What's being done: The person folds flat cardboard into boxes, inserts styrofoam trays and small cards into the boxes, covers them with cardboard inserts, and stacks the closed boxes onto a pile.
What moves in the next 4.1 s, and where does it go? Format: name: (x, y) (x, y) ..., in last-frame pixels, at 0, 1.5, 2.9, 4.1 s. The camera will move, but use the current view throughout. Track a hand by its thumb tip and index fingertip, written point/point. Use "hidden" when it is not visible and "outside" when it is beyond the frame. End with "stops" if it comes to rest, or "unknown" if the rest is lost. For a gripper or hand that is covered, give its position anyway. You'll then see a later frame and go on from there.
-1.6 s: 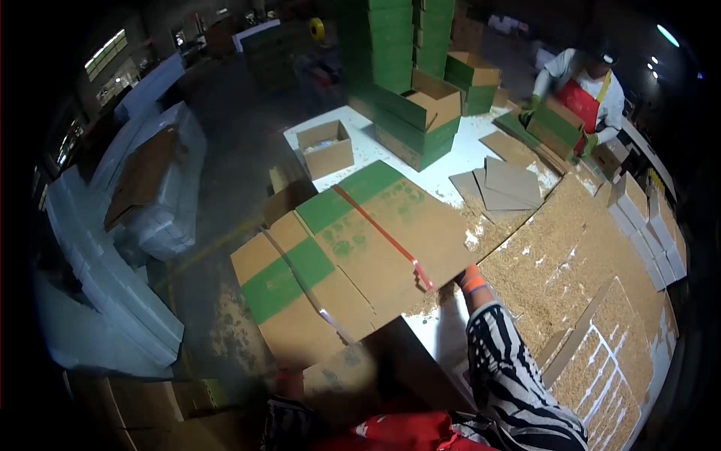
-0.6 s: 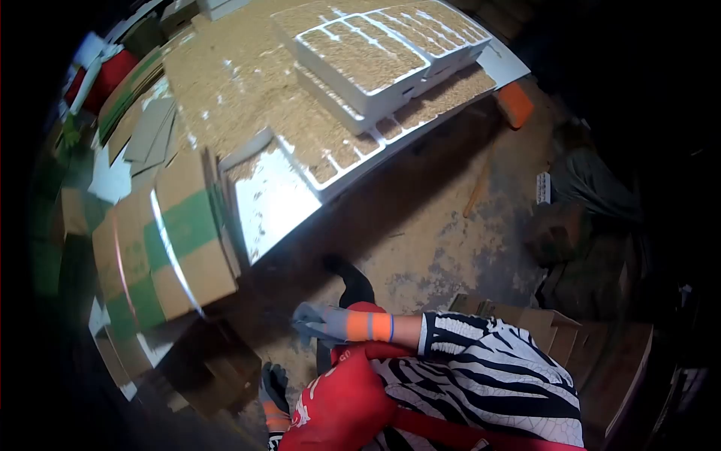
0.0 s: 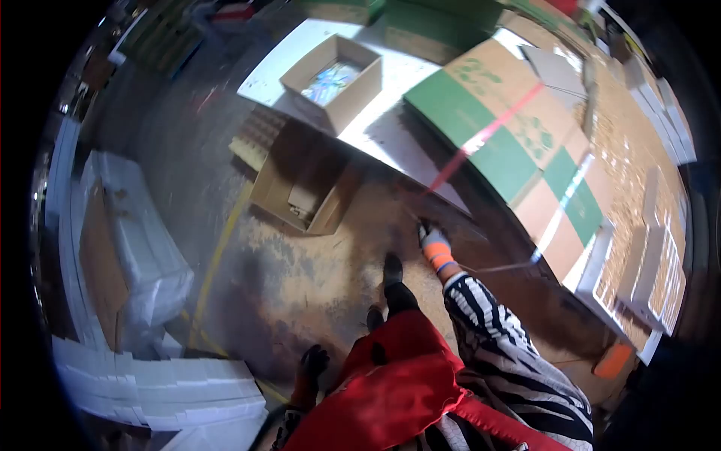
bundle of flat cardboard boxes: (518, 147) (534, 139) (518, 127) hidden
red plastic strap: (482, 138) (481, 123) hidden hidden
green and brown cardboard box: hidden hidden (510, 144) (598, 126)
left hand: (312, 354)/(318, 346) (462, 176)/(439, 145) (252, 60)/(264, 53) outside
right hand: (418, 225)/(421, 222) (613, 205)/(618, 189) (601, 216)/(621, 217) (645, 213)/(643, 201)

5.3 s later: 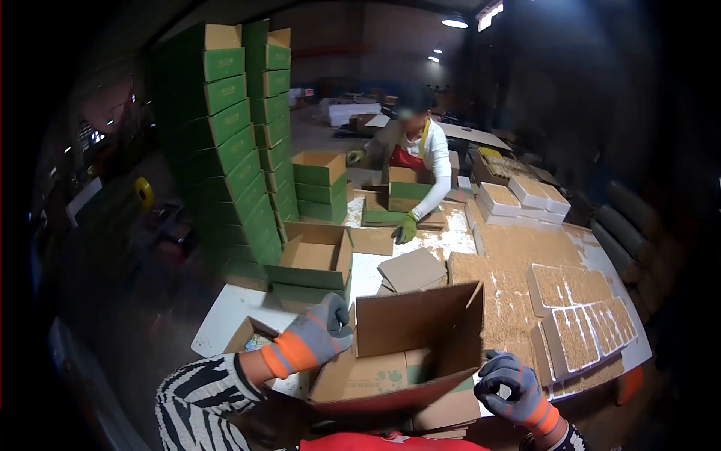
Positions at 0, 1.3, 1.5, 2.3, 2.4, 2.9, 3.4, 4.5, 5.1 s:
green and brown cardboard box: (400, 350) (382, 377) (392, 396) (390, 362) (389, 361) (387, 365) (400, 360) stops
styrofoam tray filled with husks: (477, 276) (477, 276) (477, 276) (477, 276) (519, 280) (501, 268) (486, 283) (394, 366) (392, 371)
left hand: (352, 331)/(339, 317) (359, 355)/(331, 317) (362, 360)/(346, 329) (337, 346)/(331, 327) (337, 348)/(331, 328) (339, 348)/(329, 332) (354, 339)/(343, 317) (345, 340)/(346, 322) (314, 339)/(310, 326)
right hand: (473, 406)/(477, 387) (430, 387)/(426, 358) (483, 342)/(473, 340) (479, 366)/(488, 357) (472, 357)/(487, 347) (474, 324)/(484, 318) (546, 300)/(529, 296) (449, 365)/(449, 358) (435, 291)/(427, 276)

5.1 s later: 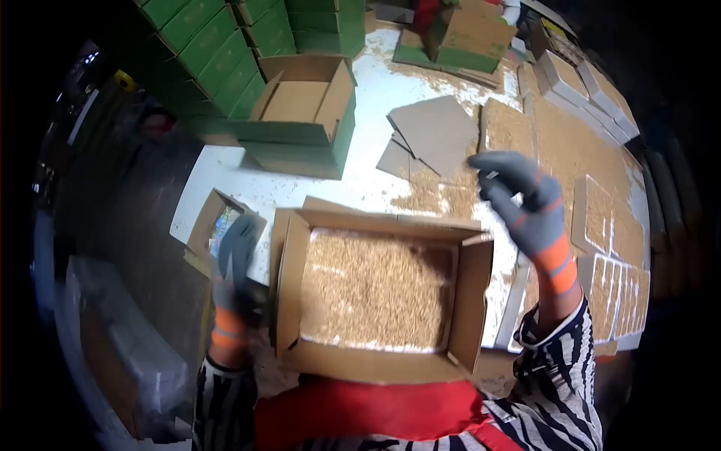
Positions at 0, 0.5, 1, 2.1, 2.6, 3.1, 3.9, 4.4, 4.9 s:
green and brown cardboard box: (381, 293) (381, 293) (381, 293) (381, 293) (381, 293) (382, 297) (429, 230) (314, 78) (280, 78)
cardboard insert sheet: (434, 133) (435, 126) (486, 130) (600, 190) (431, 251) (367, 302) (461, 238) (338, 124) (273, 74)
small colorful card: hidden hidden (228, 223) (317, 294) hidden hidden hidden hidden hidden
left hand: (252, 255)/(250, 229) (197, 249)/(197, 242) (231, 235)/(224, 223) (295, 311)/(288, 258) (283, 323)/(261, 278) (299, 300)/(279, 255) (293, 190)/(305, 154) (221, 134)/(236, 126) (249, 188)/(247, 176)
right hand: (469, 201)/(462, 167) (420, 163)/(427, 141) (518, 173)/(516, 168) (628, 348)/(650, 314) (527, 344)/(550, 312) (394, 348)/(377, 310) (503, 243)/(484, 225) (357, 78)/(362, 80) (394, 167)/(416, 149)

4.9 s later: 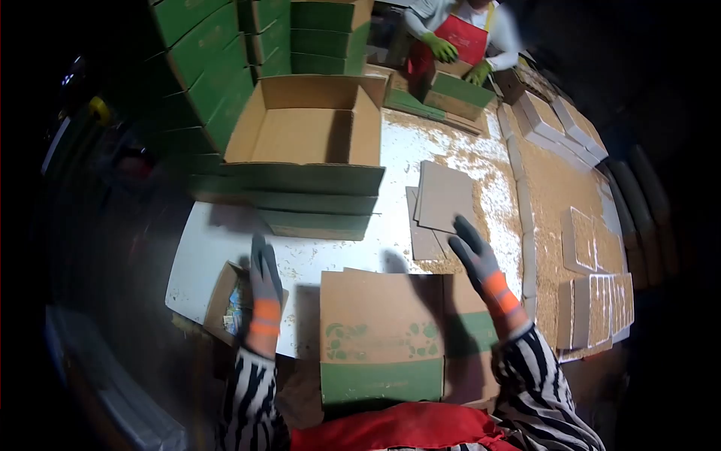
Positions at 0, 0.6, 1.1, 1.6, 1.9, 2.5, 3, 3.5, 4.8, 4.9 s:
green and brown cardboard box: (400, 336) (522, 352) (521, 388) (540, 388) (523, 405) (488, 400) (466, 392) (384, 335) (459, 377) (461, 367)
styrofoam tray filled with husks: (597, 310) (597, 310) (597, 310) (597, 310) (597, 310) (597, 310) (597, 310) (598, 313) (464, 368) (454, 362)
left hand: (273, 260)/(265, 245) (406, 416)/(402, 389) (436, 402)/(428, 385) (463, 402)/(475, 375) (515, 415)/(497, 384) (502, 417)/(470, 402) (411, 357)/(401, 318) (321, 312)/(313, 291) (408, 356)/(411, 327) (397, 349)/(394, 322)
right hand: (453, 242)/(463, 220) (557, 330)/(555, 318) (567, 403)/(602, 376) outside/(555, 450) (536, 419)/(552, 394) (558, 356)/(551, 333) (507, 446)/(501, 437) (584, 351)/(593, 347) (539, 404)/(543, 370) (531, 390)/(537, 374)

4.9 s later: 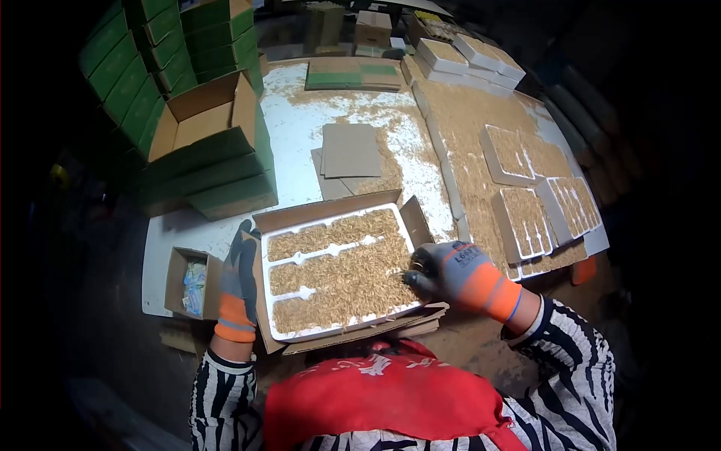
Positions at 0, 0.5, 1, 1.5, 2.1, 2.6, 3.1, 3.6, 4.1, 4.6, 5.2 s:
green and brown cardboard box: (344, 273) (336, 270) (336, 270) (336, 270) (336, 270) (335, 271) (339, 273) (352, 272) (355, 79) (192, 108) (190, 101)
green and brown cardboard box: hidden hidden hidden hidden hidden hidden hidden hidden (335, 284) (335, 284) (344, 272)
cardboard insert sheet: (350, 150) (345, 148) (408, 137) (448, 157) (443, 153) (323, 277) (333, 286) (359, 272) hidden hidden hidden
small colorful card: hidden hidden (191, 281) (185, 289) (292, 256) hidden hidden hidden hidden hidden hidden
left hand: (251, 246)/(256, 231) (216, 254)/(213, 243) (191, 294)/(185, 283) (180, 287)/(177, 285) (269, 281)/(275, 259) (284, 282)/(244, 249) (271, 290)/(259, 256) (312, 291)/(295, 266) (145, 184)/(143, 172) (165, 175)/(162, 170) (245, 279)/(241, 268)
right hand: (411, 279)/(419, 262) (357, 176)/(361, 145) (426, 150)/(424, 146) (499, 188)/(493, 183) (519, 203)/(521, 191) (377, 300)/(355, 265) (401, 273)/(374, 245) (407, 266)/(397, 240) (400, 123)/(371, 117) (232, 98)/(237, 104) (423, 244)/(436, 233)

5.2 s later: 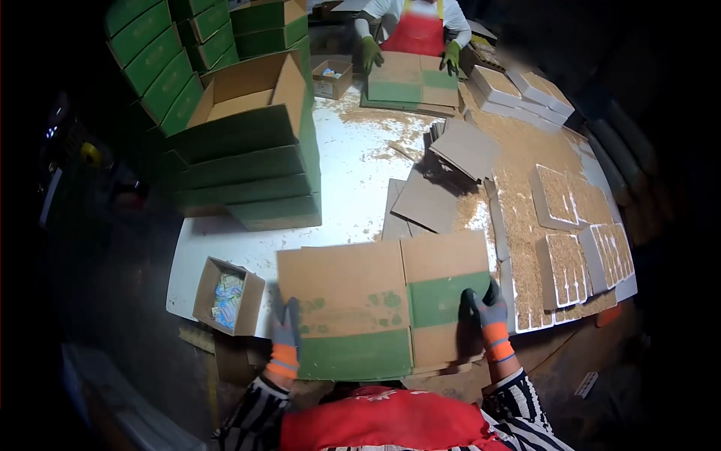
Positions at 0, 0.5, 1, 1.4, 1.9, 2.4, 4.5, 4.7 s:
green and brown cardboard box: (385, 304) (427, 284) (420, 290) (390, 307) (385, 324) (401, 326) (384, 287) (386, 312)
styrofoam tray filled with husks: (566, 271) (566, 271) (566, 271) (566, 271) (566, 271) (566, 271) (471, 255) (444, 285)
left hand: (287, 306)/(283, 293) (358, 329)/(366, 296) (366, 327)/(349, 299) (385, 357)/(377, 358) (327, 326)/(267, 283) (332, 353)/(291, 319) (329, 296)/(308, 271) (340, 300)/(321, 274)
right hand: (474, 291)/(487, 279) (535, 299)/(579, 256) (492, 383)/(526, 363) (443, 430)/(426, 397) (458, 389)/(462, 351) (494, 302)/(477, 293) (552, 326)/(538, 300) (493, 343)/(484, 313)

